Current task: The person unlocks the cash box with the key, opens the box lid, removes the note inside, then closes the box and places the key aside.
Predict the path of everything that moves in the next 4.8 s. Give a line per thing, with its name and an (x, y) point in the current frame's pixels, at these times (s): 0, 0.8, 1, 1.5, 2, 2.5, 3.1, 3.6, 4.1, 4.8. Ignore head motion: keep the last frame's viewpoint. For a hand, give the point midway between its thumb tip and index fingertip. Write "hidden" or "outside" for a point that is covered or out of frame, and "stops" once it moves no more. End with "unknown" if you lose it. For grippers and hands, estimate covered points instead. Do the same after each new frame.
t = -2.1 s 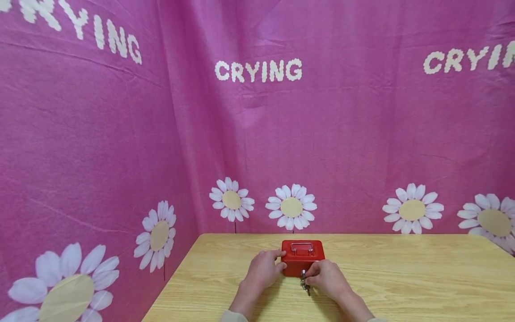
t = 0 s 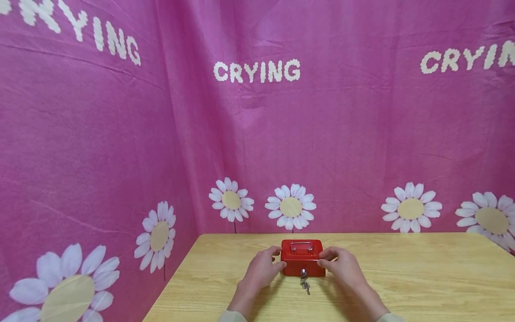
left hand: (286, 252) (286, 254) (286, 256) (286, 258) (286, 257) (286, 254) (285, 249) (285, 244) (286, 241) (285, 235)
right hand: (320, 255) (326, 259) (324, 260) (324, 260) (324, 260) (324, 257) (323, 251) (323, 246) (322, 242) (321, 234)

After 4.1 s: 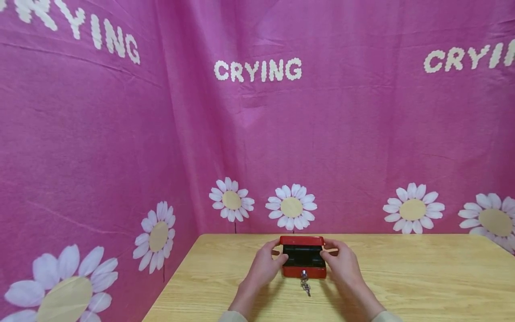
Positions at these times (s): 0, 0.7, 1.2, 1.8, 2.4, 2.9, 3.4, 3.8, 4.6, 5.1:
left hand: (286, 242) (286, 235) (286, 233) (287, 231) (285, 235) (288, 244) (292, 251) (291, 253) stops
right hand: (323, 243) (322, 235) (321, 231) (321, 228) (324, 231) (321, 241) (320, 246) (319, 247) stops

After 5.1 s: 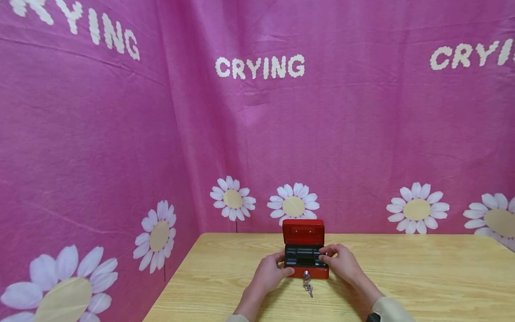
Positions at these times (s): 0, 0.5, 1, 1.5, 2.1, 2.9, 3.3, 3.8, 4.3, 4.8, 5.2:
black plastic coin tray: (306, 257) (306, 257) (306, 256) (306, 256) (308, 252) (325, 252) (334, 252) (345, 252) (353, 253) stops
right hand: (321, 250) (320, 252) (319, 253) (319, 251) (323, 246) (337, 246) (345, 246) (356, 247) (365, 247) stops

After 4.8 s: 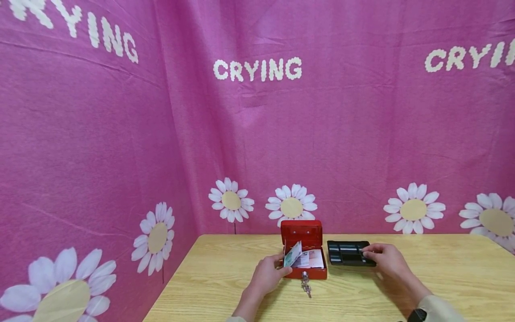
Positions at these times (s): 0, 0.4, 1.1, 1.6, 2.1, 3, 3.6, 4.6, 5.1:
right hand: (362, 248) (360, 247) (360, 247) (359, 248) (360, 247) (343, 241) (326, 241) (304, 251) (300, 254)

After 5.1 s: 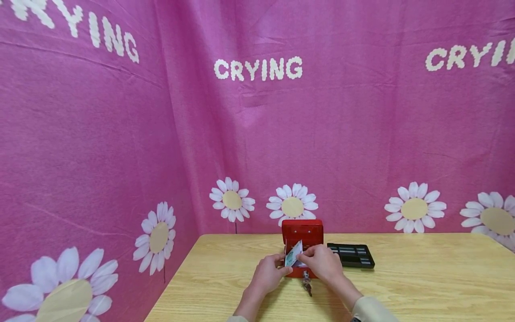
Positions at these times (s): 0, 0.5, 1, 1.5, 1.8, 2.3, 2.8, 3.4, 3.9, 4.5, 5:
folded green and white banknote: (294, 254) (294, 253) (293, 254) (297, 251) (301, 249) (313, 247) (325, 251) (336, 256) (342, 263) (344, 270) (343, 272)
right hand: (301, 253) (301, 253) (301, 252) (306, 251) (309, 248) (321, 246) (333, 251) (345, 256) (352, 262) (354, 268) (356, 274)

